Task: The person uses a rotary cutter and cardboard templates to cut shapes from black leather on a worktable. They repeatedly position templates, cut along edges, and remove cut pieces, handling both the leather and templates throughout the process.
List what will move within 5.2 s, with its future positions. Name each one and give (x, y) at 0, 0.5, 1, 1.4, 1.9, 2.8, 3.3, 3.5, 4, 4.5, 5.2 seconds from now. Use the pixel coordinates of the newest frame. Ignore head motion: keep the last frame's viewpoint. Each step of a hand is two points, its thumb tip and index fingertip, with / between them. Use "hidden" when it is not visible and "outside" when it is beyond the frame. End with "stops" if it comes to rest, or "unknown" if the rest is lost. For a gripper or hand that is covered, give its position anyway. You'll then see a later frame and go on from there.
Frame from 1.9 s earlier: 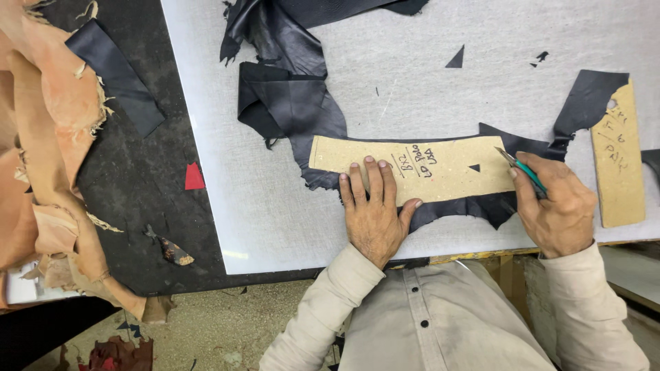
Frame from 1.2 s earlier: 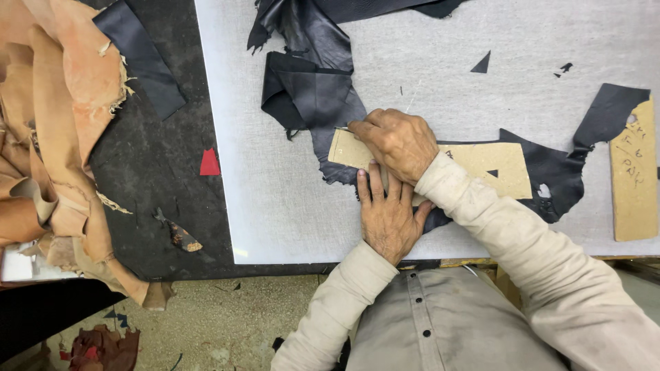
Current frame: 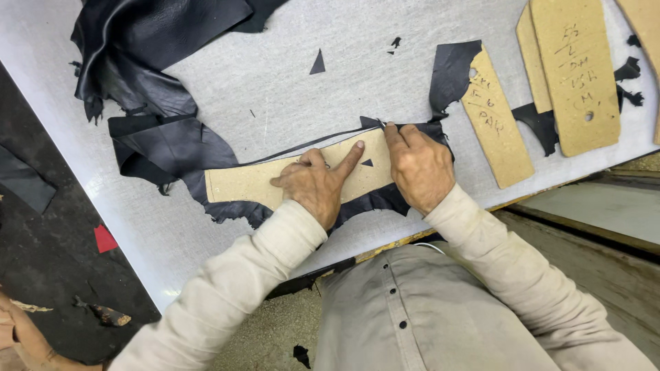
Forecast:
teal-handled cutter: hidden (480, 209) (242, 217) hidden hidden (372, 274) (366, 219) (446, 180) (458, 208) (398, 177) (429, 146)
cardboard template marked S with triangular hole: (304, 175) (304, 175) (304, 175) (304, 175) (304, 175) (304, 175) (304, 175) (304, 175) (304, 175) (304, 175) (326, 178)
long jagged black leather offcut: hidden hidden hidden hidden hidden hidden hidden hidden (421, 188) (360, 227) (346, 225)
left hand: (327, 188)/(356, 146) (320, 194)/(347, 149) (316, 173)/(346, 166) (319, 173)/(360, 167) (324, 185)/(349, 161) (298, 189)/(320, 173) (296, 191)/(326, 173) (281, 197)/(320, 177) (337, 226)/(334, 200) (292, 275)/(295, 258) (273, 199)/(220, 169)
right hand: (398, 147)/(390, 123) (464, 221)/(470, 203) (234, 206)/(235, 196) (244, 225)/(243, 211) (256, 217)/(244, 205) (358, 266)/(360, 255) (314, 240)/(312, 229) (392, 206)/(382, 193) (431, 192)/(446, 168) (377, 184)/(398, 137) (402, 164)/(414, 154)

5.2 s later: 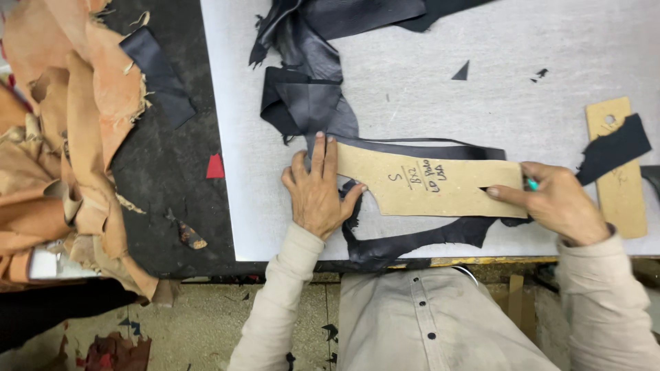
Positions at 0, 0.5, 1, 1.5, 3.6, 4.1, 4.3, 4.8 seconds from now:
teal-handled cutter: (530, 183) (471, 189) (357, 200) (300, 237) hidden hidden hidden hidden
cardboard template marked S with triangular hole: (423, 182) (331, 174) (196, 162) (159, 33) stops
shaped black leather panel: (412, 151) (346, 153) (242, 156) (195, 55) stops
long jagged black leather offcut: (464, 231) (464, 231) (464, 231) (464, 231) hidden hidden hidden (408, 224)
small red leather scrap: (214, 166) (214, 166) (214, 166) (214, 166) (214, 166) (268, 232) (267, 233) (249, 240)
left hand: (365, 186)/(331, 145) (378, 185)/(338, 134) (225, 165)/(243, 153) (185, 160)/(146, 136) (302, 212)/(284, 208) (319, 221)/(301, 212) (314, 219)/(295, 210) (279, 227)/(269, 223)
right hand: (497, 193)/(509, 188) (456, 194)/(466, 178) (291, 237)/(267, 205) (288, 231)/(279, 204) unknown

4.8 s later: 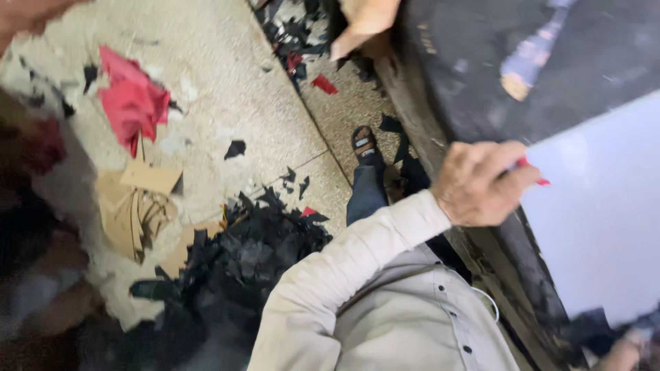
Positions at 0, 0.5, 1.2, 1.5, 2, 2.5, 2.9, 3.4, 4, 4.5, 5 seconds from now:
long jagged black leather offcut: (593, 330) outside hidden hidden hidden hidden hidden hidden hidden hidden hidden
small red leather scrap: (531, 171) outside hidden hidden hidden hidden hidden hidden hidden hidden hidden
left hand: (527, 177)/(540, 169) (510, 334)/(522, 321) outside outside outside outside outside outside (655, 233)/outside (601, 269)/(616, 279) outside/(658, 366)
right hand: (613, 306)/(623, 313) outside/(493, 370) outside outside outside outside outside outside outside outside outside

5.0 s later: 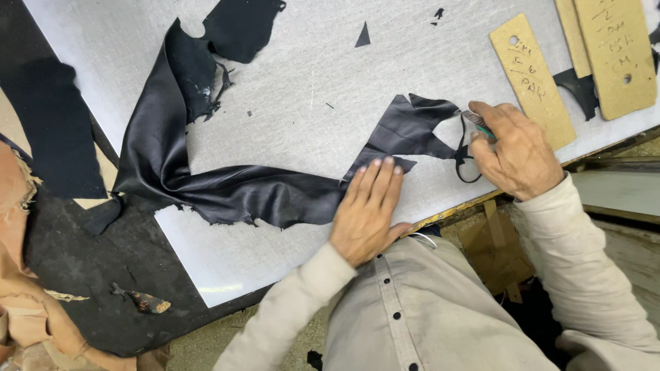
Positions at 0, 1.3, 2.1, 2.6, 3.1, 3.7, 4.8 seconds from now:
teal-handled cutter: (481, 128) (434, 118) (404, 104) (382, 141) (360, 175) hidden (440, 181)
small rectangular black leather strip: hidden hidden (380, 144) (380, 144) (380, 144) (391, 129) (124, 256)
black leather scrap with thin looped tail: hidden hidden hidden (422, 172) (422, 172) (422, 172) (426, 145)
left hand: (415, 225)/(395, 166) (382, 217)/(370, 204) (355, 193)/(344, 173) (350, 201)/(337, 179) (350, 202)/(339, 181) (378, 142)/(366, 143) (154, 293)/(114, 291)
right hand: (480, 133)/(474, 104) (404, 172)/(386, 165) (417, 119)/(413, 105) (429, 175)/(425, 161) (382, 192)/(369, 173) (386, 205)/(390, 187) (413, 184)/(425, 166)

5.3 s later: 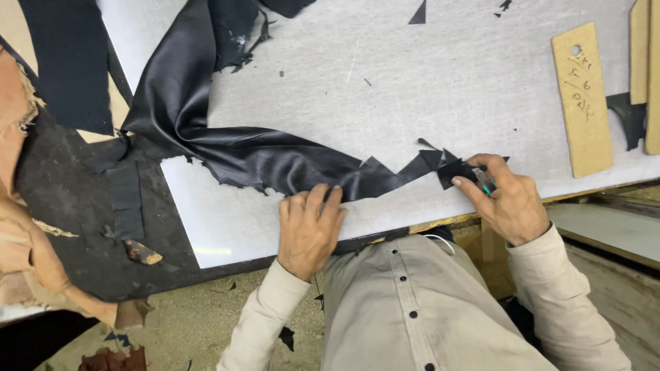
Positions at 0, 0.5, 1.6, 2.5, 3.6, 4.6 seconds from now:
teal-handled cutter: (483, 183) hidden hidden (586, 121) (523, 147) hidden
large ragged black leather hide: (232, 149) (358, 135) (179, 2) (327, 148) (317, 174) (317, 174)
black leather scrap with thin looped tail: (449, 168) (644, 25) hidden hidden hidden hidden
left hand: (335, 212)/(332, 190) (457, 200)/(447, 168) (36, 85)/(5, 55) (380, 184)/(326, 126) (267, 147)/(199, 107) (365, 258)/(356, 218)
right hand: (456, 183)/(473, 163) (616, 68)/(644, 44) unknown

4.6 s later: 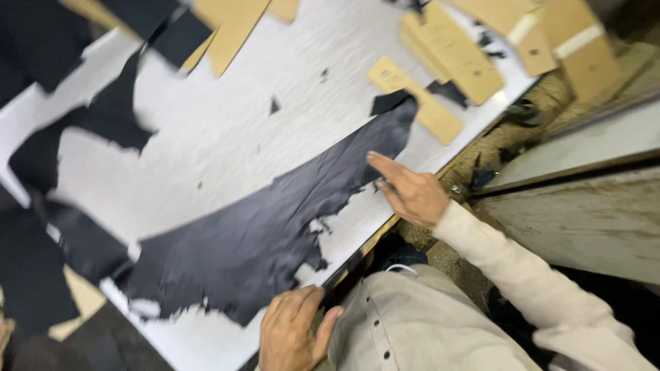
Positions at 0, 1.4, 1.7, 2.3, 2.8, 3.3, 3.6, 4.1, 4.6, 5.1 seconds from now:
teal-handled cutter: hidden hidden (473, 208) (426, 147) (426, 150) (425, 152) (421, 152) (415, 162) (414, 160) (429, 151)
long curved cardboard template with white tape: (490, 12) hidden (409, 108) (319, 174) (296, 207) (304, 200) (298, 206) (281, 215) (284, 210) (315, 200)
left hand: (339, 298)/(314, 269) (467, 226)/(432, 192) (431, 229)/(417, 203) (195, 234)/(184, 216) (183, 259)/(159, 239) (179, 276)/(160, 264) (168, 278)/(152, 265) (164, 279)/(150, 266) (161, 276)/(147, 262) (124, 284)/(121, 272)

